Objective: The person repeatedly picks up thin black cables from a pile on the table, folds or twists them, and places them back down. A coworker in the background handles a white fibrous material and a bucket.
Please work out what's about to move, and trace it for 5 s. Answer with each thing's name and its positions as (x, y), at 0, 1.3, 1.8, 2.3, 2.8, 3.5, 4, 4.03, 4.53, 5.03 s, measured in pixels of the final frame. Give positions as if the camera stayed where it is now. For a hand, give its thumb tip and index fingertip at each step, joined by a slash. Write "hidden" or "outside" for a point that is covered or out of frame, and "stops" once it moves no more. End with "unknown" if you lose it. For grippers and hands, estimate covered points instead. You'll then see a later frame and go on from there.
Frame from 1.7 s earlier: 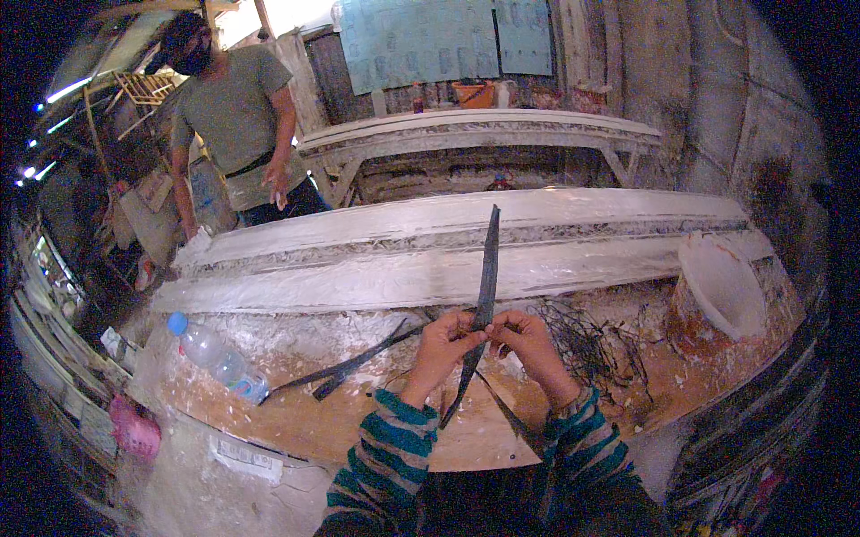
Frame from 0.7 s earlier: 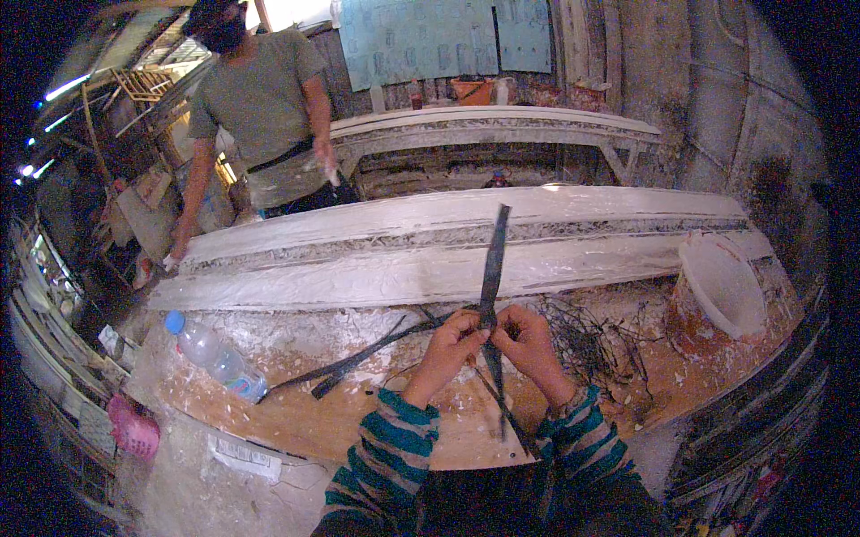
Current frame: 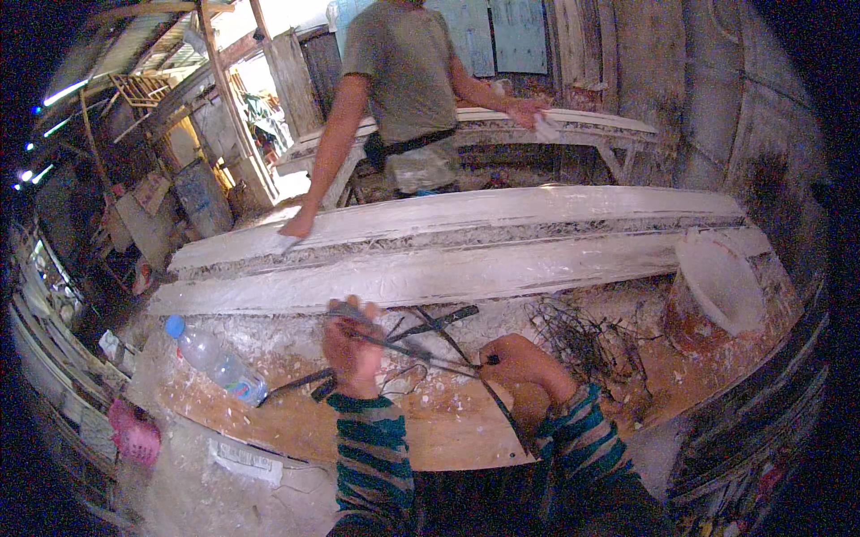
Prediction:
black rubber strip: (383, 342) (425, 301) (445, 317) (481, 321) (482, 326) (484, 333) (488, 333) (487, 334) (487, 332) (558, 294)
thin black rubber strip: (464, 367) (494, 390) (508, 394) stops
thin black rubber strip: hidden hidden hidden hidden hidden hidden (379, 325) (357, 336) (323, 406) (431, 407)
left hand: (335, 316)/(343, 310) (427, 303)/(427, 304) (445, 312)/(444, 311) (480, 333)/(479, 319) (477, 329)/(472, 325) (481, 335)/(481, 331) (372, 336)/(373, 325) (351, 347)/(351, 333) (330, 399)/(331, 392) (455, 371)/(452, 362)
right hand: (481, 373)/(490, 367) (479, 366)/(470, 356) (478, 332)/(477, 327) (487, 329)/(487, 331) (487, 329)/(491, 327) (490, 332)/(494, 328) (491, 337)/(498, 334) (491, 339)/(498, 335) (490, 337)/(495, 332) (552, 294)/(562, 295)

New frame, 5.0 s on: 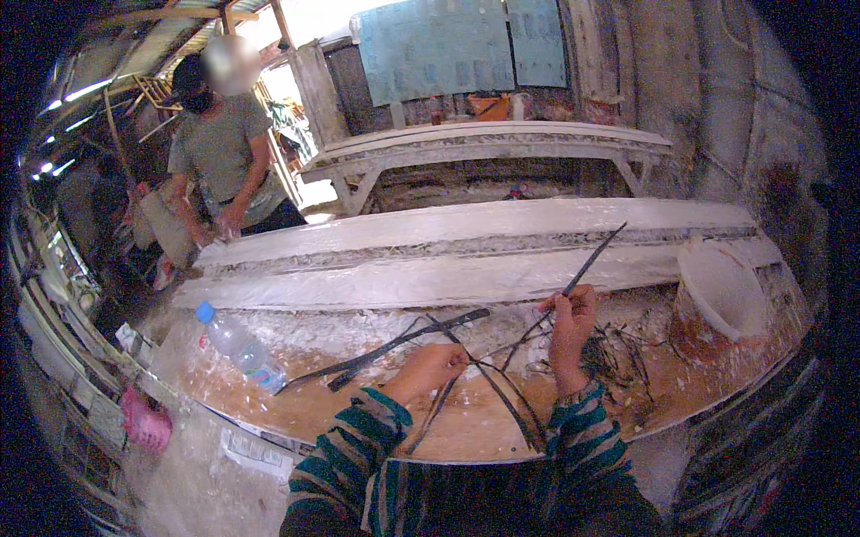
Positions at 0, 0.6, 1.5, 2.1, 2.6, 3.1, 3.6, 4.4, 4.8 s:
black rubber strip: (562, 297) (475, 335) (471, 306) (494, 286) (495, 287) (494, 296) (487, 296) (506, 316) (461, 287)
left hand: (464, 368)/(461, 360) (463, 329)/(480, 311) (419, 303)/(420, 296) (423, 314)/(425, 307) (479, 332)/(481, 333) (483, 341)/(486, 340) (487, 342)/(488, 341) (487, 360)/(484, 361) (470, 327)/(472, 329)
right hand: (556, 297)/(565, 298) (483, 343)/(481, 339) (530, 302)/(527, 322) (563, 289)/(555, 266) (494, 327)/(498, 329) (489, 334)/(492, 334) (489, 335)/(491, 333) (526, 302)/(519, 291) (488, 337)/(481, 328)

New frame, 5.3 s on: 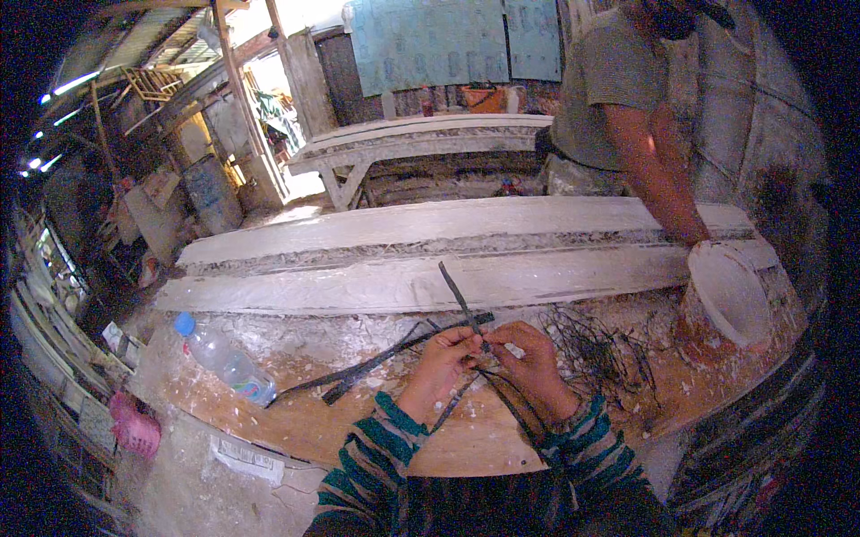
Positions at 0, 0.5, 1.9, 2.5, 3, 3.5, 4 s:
black rubber strip: (460, 298) (460, 292) (458, 311) (468, 298) (484, 293) (512, 312) (488, 347)
right hand: (493, 350)/(491, 339) (496, 354)/(493, 344) (483, 352)/(482, 354) (491, 345)/(490, 349) (493, 348)/(495, 345) (495, 364)/(487, 353) (493, 347)/(495, 344)

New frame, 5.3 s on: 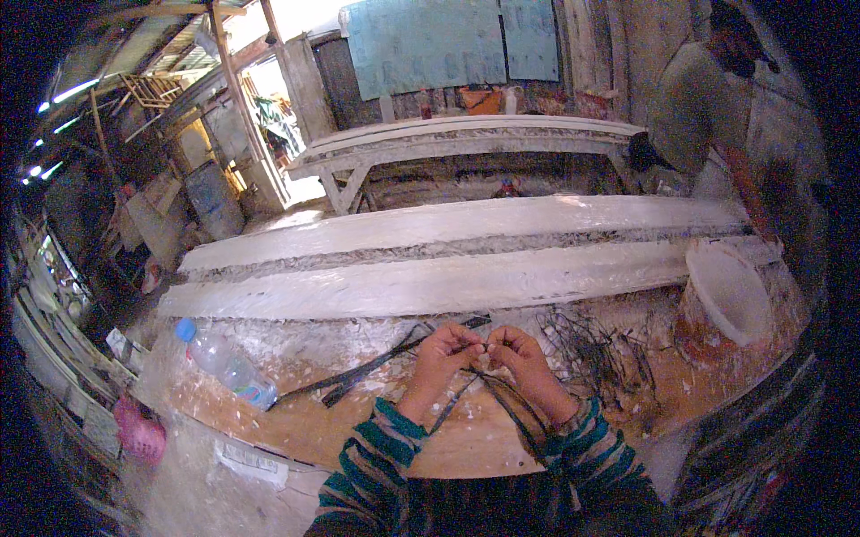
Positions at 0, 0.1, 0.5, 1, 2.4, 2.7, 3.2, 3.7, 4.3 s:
black rubber strip: (485, 349) (486, 348) (485, 348) (483, 343) (480, 338) (473, 333) (503, 356) (446, 350) (496, 353)
left hand: (480, 348)/(475, 337) (479, 345)/(474, 339) (480, 347)/(478, 338) (481, 349)/(480, 341) (462, 339)/(460, 321) (446, 328)/(443, 326) (492, 389)/(484, 385) (429, 321)/(428, 318) (486, 388)/(486, 383)
right hand: (487, 350)/(487, 349) (491, 347)/(488, 345) (496, 348)/(488, 345) (485, 348)/(485, 341) (504, 336)/(502, 321) (513, 335)/(501, 328) (513, 325)/(526, 309) (467, 389)/(462, 380) (516, 328)/(520, 325)

